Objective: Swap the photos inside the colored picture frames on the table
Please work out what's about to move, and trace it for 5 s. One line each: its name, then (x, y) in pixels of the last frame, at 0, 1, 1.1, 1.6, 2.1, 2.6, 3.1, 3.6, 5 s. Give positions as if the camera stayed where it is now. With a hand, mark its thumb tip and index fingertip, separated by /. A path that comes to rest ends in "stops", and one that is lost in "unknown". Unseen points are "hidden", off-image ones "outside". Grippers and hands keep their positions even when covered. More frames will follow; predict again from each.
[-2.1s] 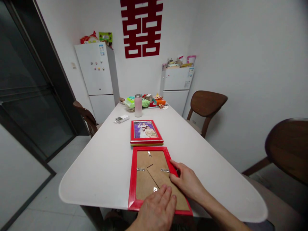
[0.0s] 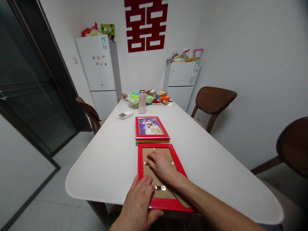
red picture frame: (160, 172) (164, 173) (165, 174) (163, 172) (170, 174) (177, 174) (172, 175) (173, 176) (175, 176)
brown backing board with stand: (160, 172) (163, 171) (162, 167) (124, 166) (122, 168) stops
photo of couple in red dress and dark suit: hidden hidden hidden (163, 172) (170, 173) (171, 165) (144, 171) (146, 172) (175, 170)
left hand: (162, 214)/(156, 193) (156, 204)/(153, 181) (153, 190)/(148, 169) (114, 167)/(110, 157) (116, 168)/(111, 155) (179, 191)/(186, 167) (130, 183)/(128, 168) (134, 187)/(132, 173) (171, 210)/(169, 180)
right hand: (149, 158)/(149, 160) (168, 178)/(162, 164) (168, 175)/(162, 163) (176, 165)/(174, 156) (186, 164)/(184, 149) (188, 161)/(188, 146) (190, 164)/(187, 155) (181, 164)/(178, 154) (182, 158)/(172, 150)

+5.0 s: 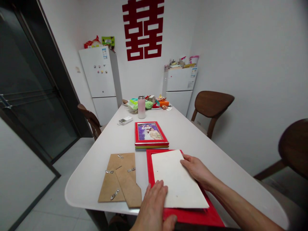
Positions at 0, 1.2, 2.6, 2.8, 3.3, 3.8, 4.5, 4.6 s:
brown backing board with stand: (120, 176) (119, 176) (174, 178) (174, 178) (175, 179) (172, 179) stops
left hand: (171, 218)/(169, 187) (114, 209)/(116, 185) (183, 227)/(169, 187) (183, 228)/(169, 186) (178, 226)/(169, 189) (178, 227)/(168, 189) (178, 230)/(169, 195) (178, 230)/(167, 196)
right hand: (181, 163)/(171, 156) (124, 202)/(123, 181) (185, 177)/(179, 170) (186, 175)/(181, 172) (183, 209)/(173, 207) (166, 180)/(159, 178) (154, 170)/(154, 172) (157, 162)/(156, 163)

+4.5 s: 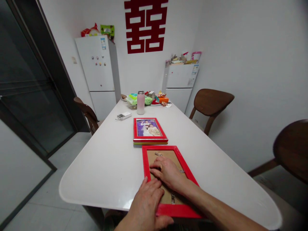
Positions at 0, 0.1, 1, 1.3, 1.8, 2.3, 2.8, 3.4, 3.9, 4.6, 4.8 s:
red picture frame: (169, 176) (169, 176) (175, 174) (187, 159) (211, 160) (208, 159) stops
brown backing board with stand: (169, 176) (169, 175) (175, 174) hidden hidden hidden hidden hidden hidden hidden hidden
red picture frame: (148, 128) (148, 128) (148, 128) (148, 128) (148, 128) (148, 128) (148, 127) (167, 156) (162, 181) (158, 177) (158, 178)
brown backing board with stand: hidden hidden hidden hidden hidden hidden hidden (165, 158) (163, 183) (158, 178) (158, 178)
left hand: (175, 226)/(166, 192) (175, 227)/(165, 193) (190, 214)/(191, 193) (204, 183)/(193, 168) (204, 183)/(196, 162) (197, 183)/(196, 172) (152, 150)/(150, 150) (163, 191)/(164, 171) (181, 224)/(182, 205) (180, 216)/(181, 203) (176, 227)/(174, 199)
right hand: (152, 166)/(152, 168) (155, 159)/(154, 159) (201, 158)/(194, 156) (193, 168)/(182, 159) (223, 156)/(218, 150) (221, 156)/(217, 152) (151, 143)/(149, 137) (177, 150)/(169, 140) (179, 174)/(171, 160) (172, 167)/(167, 166) (171, 171)/(165, 166)

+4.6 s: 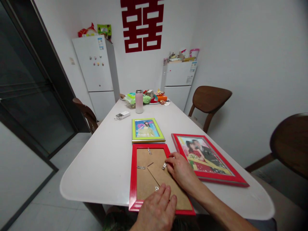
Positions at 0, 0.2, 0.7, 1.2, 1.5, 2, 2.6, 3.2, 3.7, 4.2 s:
brown backing board with stand: (155, 174) (155, 174) (155, 173) (154, 174) (155, 174) (155, 173) (127, 169) (115, 173) stops
purple wedding photo with cream back: hidden hidden hidden hidden hidden hidden (158, 172) (160, 172) (147, 160) (130, 171)
left hand: (176, 209)/(177, 197) (173, 220)/(171, 194) (158, 220)/(148, 185) (157, 220)/(148, 187) (158, 219)/(148, 186) (156, 218)/(148, 182) (119, 167)/(119, 162) (121, 174)/(117, 158) (149, 181)/(148, 159) (114, 186)/(113, 174)
right hand: (169, 163)/(165, 163) (168, 167)/(162, 163) (153, 191)/(149, 191) (142, 163)/(142, 166) (149, 153)/(148, 152) (160, 181)/(156, 167) (165, 165)/(162, 158) (173, 161)/(173, 146) (173, 159)/(174, 145) (173, 165)/(171, 162)

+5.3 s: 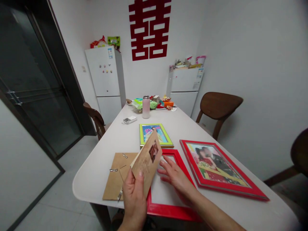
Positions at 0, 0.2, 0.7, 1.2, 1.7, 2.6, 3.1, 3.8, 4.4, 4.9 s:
brown backing board with stand: (124, 175) (124, 175) (124, 175) (124, 175) (124, 175) (168, 176) stops
purple wedding photo with cream back: (146, 164) (161, 168) (168, 175) (167, 178) (167, 177) hidden hidden hidden hidden hidden
left hand: (141, 170)/(141, 159) (147, 173)/(141, 159) (161, 202)/(158, 178) (165, 205)/(162, 182) (114, 206)/(117, 179) (168, 205)/(163, 182) (176, 223)/(162, 183) unknown
right hand: (161, 158)/(159, 153) (175, 160)/(169, 152) (175, 161)/(168, 154) (173, 163)/(176, 160) (130, 197)/(132, 180) (183, 196)/(174, 179) (179, 174)/(175, 168) (179, 209)/(168, 205) (157, 173)/(153, 174) (153, 169)/(153, 172)

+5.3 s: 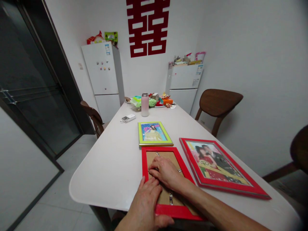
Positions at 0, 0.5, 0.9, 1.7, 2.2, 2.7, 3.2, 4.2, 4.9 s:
red picture frame: (168, 178) (168, 178) (177, 172) (223, 155) (214, 157) (216, 160) stops
brown backing board with stand: (168, 177) (168, 177) (177, 171) hidden hidden hidden hidden hidden hidden
purple wedding photo with cream back: hidden hidden hidden (223, 154) (214, 157) (216, 159) stops
lime green picture frame: (154, 133) (154, 133) (154, 133) (154, 133) (154, 133) (153, 133) (156, 153) (160, 181) (159, 180)
left hand: (176, 229)/(166, 186) outside/(165, 200) (186, 225)/(173, 207) (216, 175)/(201, 153) (192, 168)/(181, 154) (151, 149)/(149, 149) (156, 166)/(150, 153) (170, 227)/(174, 201) (157, 227)/(158, 196)
right hand: (151, 169)/(152, 172) (159, 151)/(159, 153) (193, 163)/(185, 160) (232, 146)/(230, 141) (220, 148)/(216, 141) (156, 147)/(154, 145) (166, 150)/(163, 141) (180, 180)/(174, 169) (162, 163)/(158, 162)

